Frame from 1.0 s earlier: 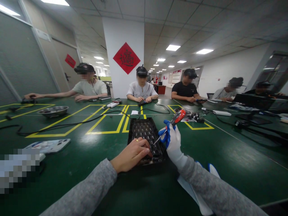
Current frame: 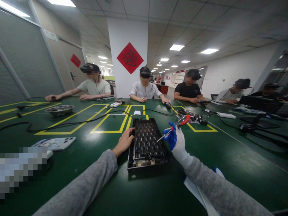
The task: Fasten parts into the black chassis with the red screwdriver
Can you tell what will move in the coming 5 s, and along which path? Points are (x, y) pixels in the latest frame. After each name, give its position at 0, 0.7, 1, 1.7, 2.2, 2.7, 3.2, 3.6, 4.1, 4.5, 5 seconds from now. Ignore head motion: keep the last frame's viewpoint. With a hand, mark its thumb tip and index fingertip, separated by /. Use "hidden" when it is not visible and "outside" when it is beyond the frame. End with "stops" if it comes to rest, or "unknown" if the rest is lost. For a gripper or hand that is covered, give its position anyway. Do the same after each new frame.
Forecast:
red screwdriver: (176, 126) (174, 126) (174, 124) (172, 116) (165, 120) (164, 122) (163, 122) (159, 122) (162, 121) stops
black chassis: (147, 142) (146, 136) (146, 136) (145, 134) stops
left hand: (133, 136)/(135, 129) (131, 134)/(133, 126) (131, 134)/(132, 127) (135, 129)/(137, 128) (156, 147)/(154, 147) (152, 143)/(152, 145) (154, 147)/(153, 147) stops
right hand: (176, 126)/(171, 123) (170, 126)/(167, 123) (171, 125)/(168, 121) (168, 118)/(165, 115) (164, 126)/(159, 123) (162, 128)/(158, 124) (161, 129)/(156, 126) (160, 129)/(155, 127) (161, 128)/(157, 125) (163, 127)/(157, 124) (162, 126)/(157, 126)

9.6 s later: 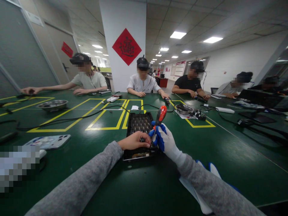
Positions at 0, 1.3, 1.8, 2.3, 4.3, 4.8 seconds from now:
red screwdriver: (159, 121) (123, 116) (116, 126) hidden (124, 130) (124, 131)
black chassis: (140, 134) (140, 134) (140, 134) (140, 134) hidden (209, 137)
left hand: (151, 147)/(150, 146) (128, 120)/(125, 118) (118, 128)/(114, 123) (121, 129)/(114, 123) (124, 133)/(123, 131) (125, 133)/(123, 131)
right hand: (159, 127)/(155, 124) (167, 126)/(170, 130) (171, 128)/(171, 135) (166, 123)/(165, 128) unknown

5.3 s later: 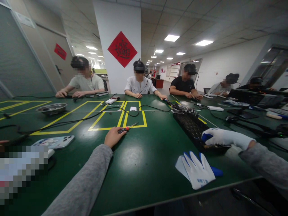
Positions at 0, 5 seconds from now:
right hand: (206, 141)/(204, 139) (176, 127)/(179, 130)

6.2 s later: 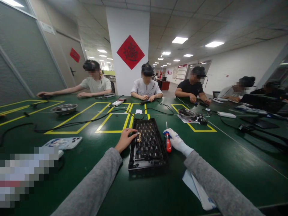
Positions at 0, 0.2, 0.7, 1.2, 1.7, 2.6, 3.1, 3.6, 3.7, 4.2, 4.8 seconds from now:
small gold circuit board: (139, 137) (139, 138) (138, 139) (138, 140) (137, 139) (143, 141) (141, 143) (144, 142) (144, 143) (141, 144) (141, 157)
left hand: (136, 134)/(137, 131) (137, 135)/(140, 133) (139, 136)/(140, 135) (139, 135)/(139, 135) (137, 133)/(138, 134) (147, 135)/(146, 136) (140, 138)/(140, 143) (141, 140)/(140, 145) (141, 140)/(140, 145) (133, 137)/(137, 132) (132, 129)/(131, 133)
right hand: (169, 136)/(164, 133) (168, 138)/(162, 135) (168, 137)/(163, 131) (167, 137)/(162, 132) (167, 136)/(162, 133) (147, 142)/(145, 142) (146, 142)/(142, 136) (150, 138)/(151, 125) (150, 139)/(149, 128) (147, 143)/(145, 141) (146, 154)/(145, 151)

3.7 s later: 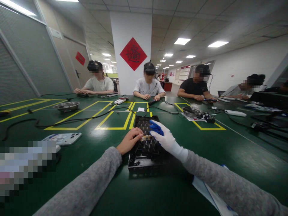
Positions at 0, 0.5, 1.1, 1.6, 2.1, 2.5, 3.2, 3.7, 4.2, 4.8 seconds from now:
small gold circuit board: (146, 137) (142, 138) (143, 152) (146, 151) (144, 153) stops
left hand: (143, 135)/(142, 141) (134, 132)/(139, 127) (133, 124)/(133, 128) (138, 129)/(134, 135) stops
right hand: (152, 133)/(152, 121) (150, 137)/(147, 136) (149, 149)/(148, 147) (152, 147)/(150, 145) (150, 151)/(148, 149) (151, 152)/(150, 151) stops

